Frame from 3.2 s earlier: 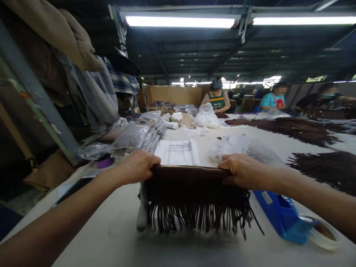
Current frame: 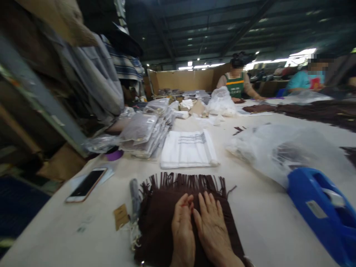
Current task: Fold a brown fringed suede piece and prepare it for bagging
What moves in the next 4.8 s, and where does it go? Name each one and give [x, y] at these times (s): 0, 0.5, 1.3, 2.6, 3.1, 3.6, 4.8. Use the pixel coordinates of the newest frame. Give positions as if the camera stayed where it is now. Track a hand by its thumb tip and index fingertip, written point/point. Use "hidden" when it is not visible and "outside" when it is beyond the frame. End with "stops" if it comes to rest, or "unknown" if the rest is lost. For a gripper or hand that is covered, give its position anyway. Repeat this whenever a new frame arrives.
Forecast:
brown fringed suede piece: [184, 220] [185, 221] [185, 221] [184, 216] [177, 217] [179, 218] [190, 226]
plastic-wrapped strap: [135, 197] [129, 203] outside outside outside outside hidden
left hand: [183, 206]/[186, 198] [131, 203]/[136, 200] [126, 259]/[124, 256] [135, 223]/[153, 216] [137, 212]/[154, 209] [156, 205]/[160, 192] [146, 193]/[146, 197]
right hand: [197, 214]/[199, 200] [203, 219]/[193, 211] [206, 220]/[194, 213] [208, 221]/[197, 213] unknown

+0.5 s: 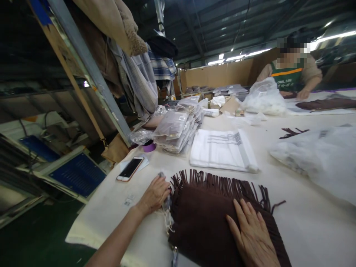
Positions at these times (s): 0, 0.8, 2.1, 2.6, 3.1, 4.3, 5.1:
brown fringed suede piece: [217, 222] [217, 222] [218, 220] [212, 218] [214, 219] [224, 232] [225, 190]
plastic-wrapped strap: [164, 191] outside outside [158, 266] [158, 266] hidden hidden
left hand: [166, 193]/[169, 191] [162, 240]/[160, 236] [171, 211]/[187, 210] [172, 202]/[186, 203] [190, 200]/[192, 189] [181, 186]/[180, 190] [203, 175]/[210, 182]

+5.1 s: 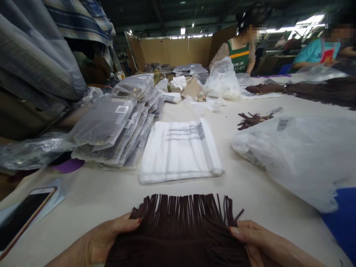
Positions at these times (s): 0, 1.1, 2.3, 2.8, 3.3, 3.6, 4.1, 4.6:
brown fringed suede piece: [181, 237] outside outside stops
right hand: [231, 231]/[222, 241] outside outside unknown

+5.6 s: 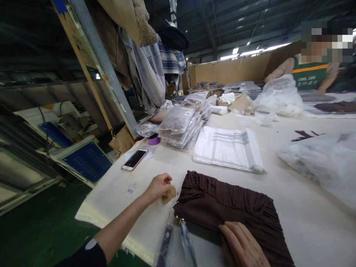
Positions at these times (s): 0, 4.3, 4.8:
right hand: [230, 240]/[217, 229] outside outside

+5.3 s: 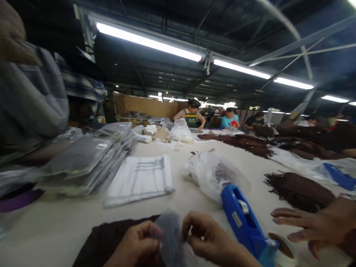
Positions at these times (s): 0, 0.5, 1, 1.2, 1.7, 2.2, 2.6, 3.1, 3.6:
small clear plastic pouch: [171, 239] [157, 258] outside [124, 254] [133, 249] [119, 253] [114, 253] stops
left hand: [162, 246]/[158, 242] [159, 238]/[155, 241] outside [106, 250]/[108, 263] [124, 257]/[136, 241] [120, 259]/[135, 236] [104, 265]/[123, 240] outside outside
right hand: [192, 246]/[185, 243] [173, 255]/[170, 250] [151, 241]/[154, 253] [151, 230]/[151, 236] [153, 233]/[152, 228] [138, 248]/[132, 232] [131, 259]/[135, 233] stops

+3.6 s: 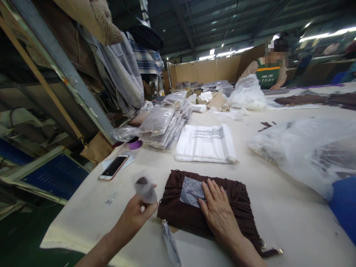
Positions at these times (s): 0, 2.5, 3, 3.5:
right hand: [201, 200]/[202, 184] [220, 157]/[216, 153] [211, 161]/[211, 160] [208, 150]/[211, 152]

